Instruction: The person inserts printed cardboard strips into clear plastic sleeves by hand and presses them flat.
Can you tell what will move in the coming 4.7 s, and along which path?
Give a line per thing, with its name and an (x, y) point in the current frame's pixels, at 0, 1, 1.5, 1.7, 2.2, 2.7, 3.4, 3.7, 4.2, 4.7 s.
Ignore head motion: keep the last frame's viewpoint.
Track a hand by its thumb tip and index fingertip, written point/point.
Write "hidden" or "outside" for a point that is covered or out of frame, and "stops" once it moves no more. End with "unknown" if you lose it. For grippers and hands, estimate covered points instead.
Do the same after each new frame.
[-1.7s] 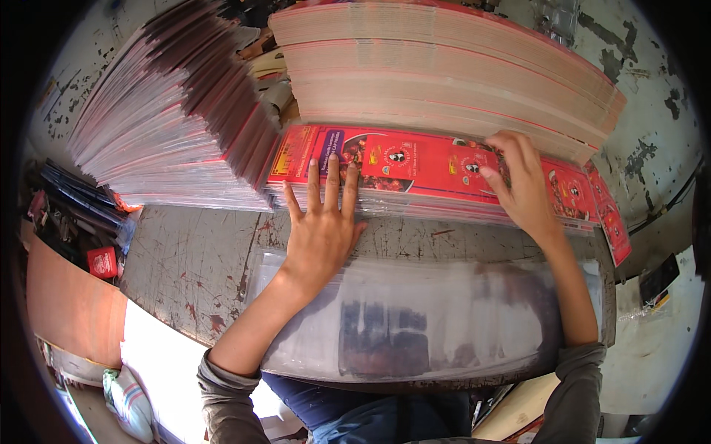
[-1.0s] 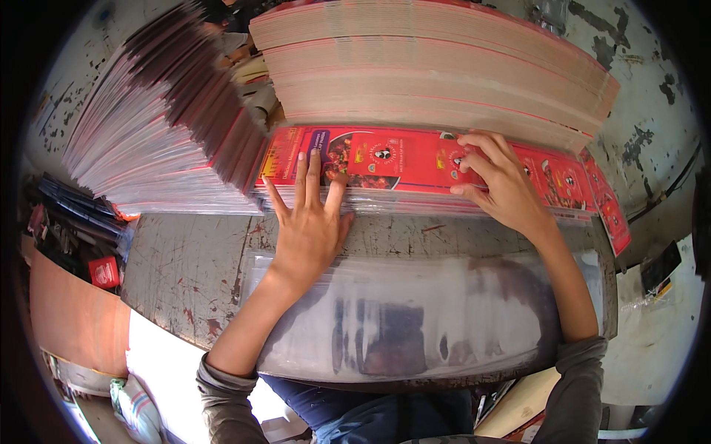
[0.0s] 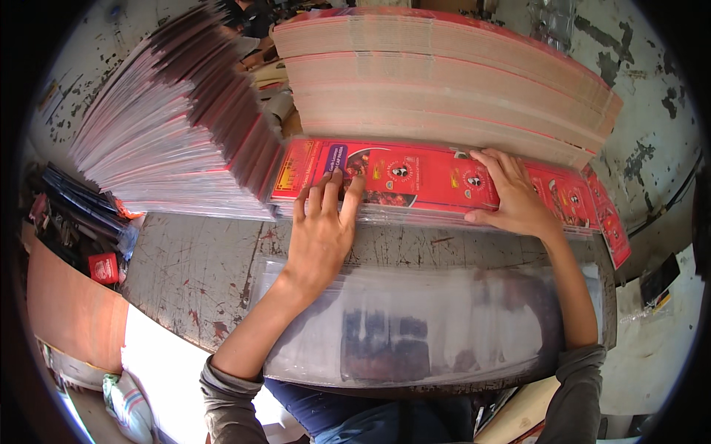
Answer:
red printed strip in clear sleeve: (438, 180) (480, 215) (480, 226) (476, 231) (473, 243) (456, 249) (475, 280) (475, 281) (465, 284) (463, 269)
red printed strip in clear sleeve: hidden hidden hidden hidden (460, 184) (439, 191) (496, 212) stops
left hand: (351, 213)/(354, 178) (331, 176)/(345, 171) (328, 172)/(362, 210) (330, 175)/(341, 231) (324, 172)/(371, 195) (338, 196)/(371, 198) (301, 155)/(352, 164) (339, 192)/(360, 204) (345, 191)/(370, 201) (286, 161)/(311, 168)
right hand: (466, 218)/(476, 153) (541, 195)/(554, 187) (469, 213)/(476, 177) (448, 219)/(455, 165) (428, 237)/(436, 180) (421, 233)/(445, 205) (413, 230)/(424, 216) (415, 229)/(418, 218) (412, 233)/(417, 225) (408, 224)/(406, 192)

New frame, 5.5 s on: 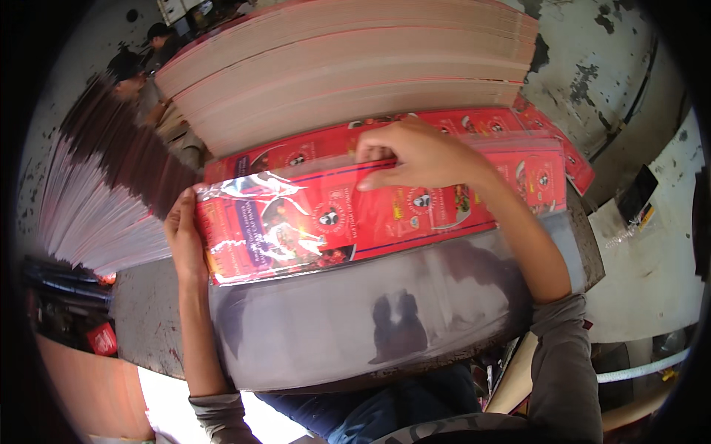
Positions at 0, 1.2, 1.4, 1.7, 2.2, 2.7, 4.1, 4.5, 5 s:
red printed strip in clear sleeve: (383, 211) (364, 205) (358, 199) (350, 169) (330, 173) (331, 158) (316, 157) stops
red printed cardboard strip: hidden hidden hidden hidden hidden hidden (312, 2) (330, 9) (370, 163)
left hand: (185, 191)/(206, 189) (205, 194)/(214, 191) (203, 194)/(204, 187) (292, 235)/(287, 195) (274, 225)/(282, 198) (277, 221)/(276, 195) (287, 224)/(288, 216) (274, 205)/(288, 194) (216, 207)/(237, 183)
right hand: (367, 188)/(370, 167) (453, 149)/(461, 140) (448, 148)/(454, 138) (417, 118)/(419, 111) (377, 198)/(366, 168) (380, 184)/(364, 154) (361, 1)/outside (408, 27)/(388, 10) (433, 191)/(420, 158)

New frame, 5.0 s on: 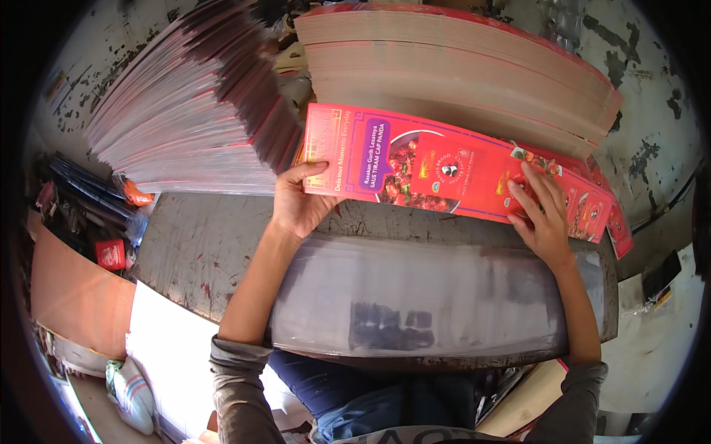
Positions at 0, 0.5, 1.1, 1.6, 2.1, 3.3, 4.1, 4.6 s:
red printed cardboard strip: (475, 172) (479, 177) (481, 181) (476, 192) (473, 189) (477, 195) (305, 214) (442, 223)
left hand: (321, 160)/(343, 145) (287, 139)/(332, 130) (284, 141)/(324, 130) (321, 398)/(339, 373) outside (313, 276)/(317, 264) (298, 303)/(301, 296) (291, 280)/(293, 269)
right hand: (510, 214)/(513, 183) (511, 209)/(544, 163) (532, 196)/(568, 166) (525, 194)/(545, 175) (522, 193)/(542, 166) (530, 198)/(551, 178) (296, 186)/(335, 156) (499, 222)/(512, 206)

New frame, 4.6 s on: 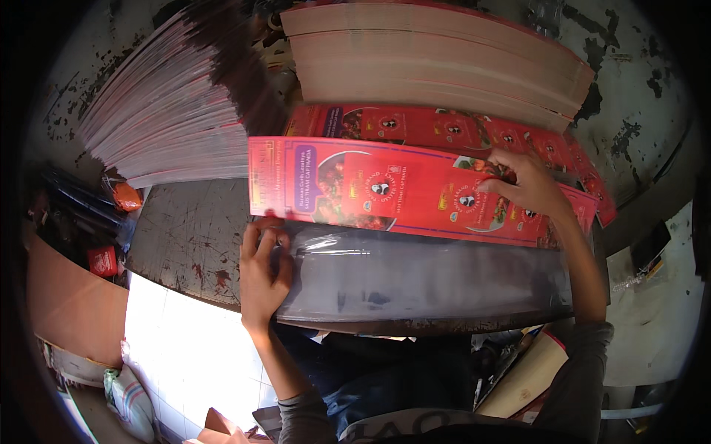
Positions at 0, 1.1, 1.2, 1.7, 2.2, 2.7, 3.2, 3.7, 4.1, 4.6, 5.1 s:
red printed cardboard strip: (422, 192) (432, 204) (432, 204) (438, 208) (438, 206) (436, 207) (437, 219) (433, 232) (430, 231) (431, 238) (432, 243)
left hand: (280, 253)/(282, 241) (264, 240)/(265, 242) (265, 239)/(266, 241) (265, 243)/(264, 246) (266, 241)/(265, 245) (264, 241)/(265, 244) (264, 240)/(265, 245) (263, 239)/(263, 245) (263, 259)/(252, 250) (335, 245)/(332, 206) (308, 243)/(303, 207)
right hand: (477, 187)/(489, 173) (488, 200)/(515, 187) (488, 199)/(515, 185) (490, 204)/(513, 188) (488, 201)/(510, 186) (491, 201)/(512, 188) (483, 212)/(494, 194) (474, 221)/(485, 209) (557, 180)/(568, 156) (543, 238)/(554, 208) (546, 239)/(560, 214)

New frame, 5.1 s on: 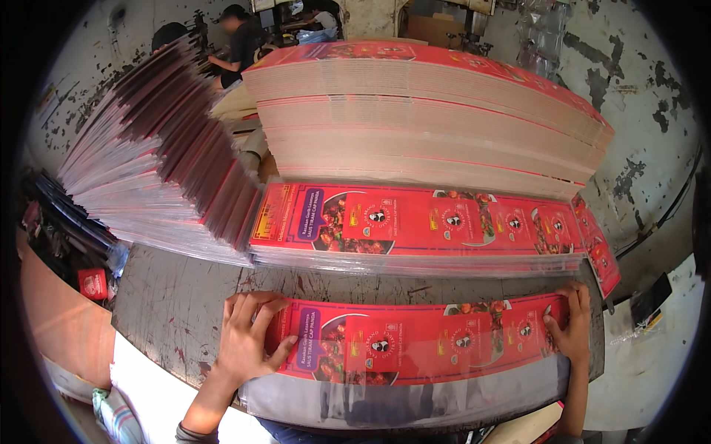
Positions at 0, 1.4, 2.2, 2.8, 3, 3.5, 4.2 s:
red printed cardboard strip: (420, 343) (422, 355) (423, 371) (420, 364) (419, 365) stops
left hand: (288, 339)/(281, 305) (288, 328)/(282, 308) (291, 326)/(280, 325) (284, 353)/(276, 325) (282, 352)/(274, 324) (276, 341)/(266, 327) (281, 331)/(267, 325)
right hand: (543, 320)/(561, 293) (544, 318)/(562, 294) (544, 316)/(562, 306) (543, 330)/(563, 303) (542, 328)/(563, 301) (543, 326)/(565, 306) (545, 321)/(568, 311)

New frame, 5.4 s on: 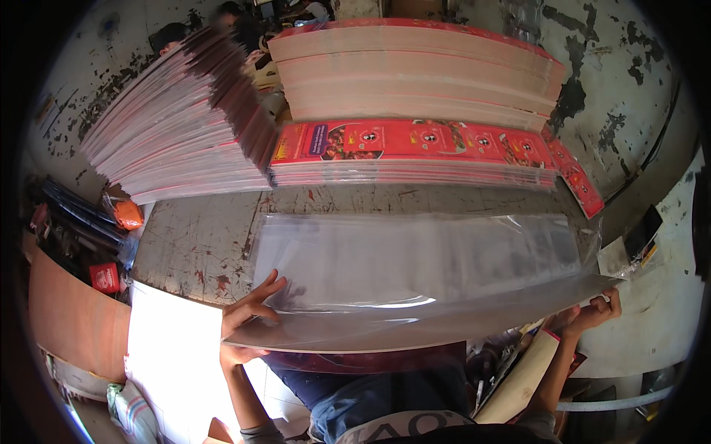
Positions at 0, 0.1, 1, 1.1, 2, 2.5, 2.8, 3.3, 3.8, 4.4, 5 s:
red printed cardboard strip: (428, 330) (426, 328) (420, 129) (412, 144) (403, 138) stops
clear plastic sleeve: (428, 324) (426, 322) (420, 127) (412, 144) (403, 138) stops
red printed cardboard strip: (420, 23) (420, 23) (420, 23) (420, 23) (420, 23) (420, 23) (403, 20) (408, 25) (426, 47) (437, 191) (436, 198)
left hand: (277, 361)/(276, 318) (267, 361)/(277, 325) (281, 104)/(240, 75) (317, 145)/(300, 102) (309, 170)/(323, 148) (323, 168)/(322, 148) (325, 170)/(325, 154) (322, 168)/(324, 156) (318, 154)/(314, 143) (303, 174)/(311, 130) (264, 210)/(252, 195)
right hand: (574, 308)/(592, 304) (572, 304)/(592, 299) (544, 118)/(553, 116) (502, 132)/(511, 123) (451, 167)/(445, 146) (457, 84)/(453, 57) (451, 39)/(467, 25) (455, 42)/(467, 25) (500, 79)/(492, 48) (479, 223)/(477, 164) (467, 197)/(472, 160)

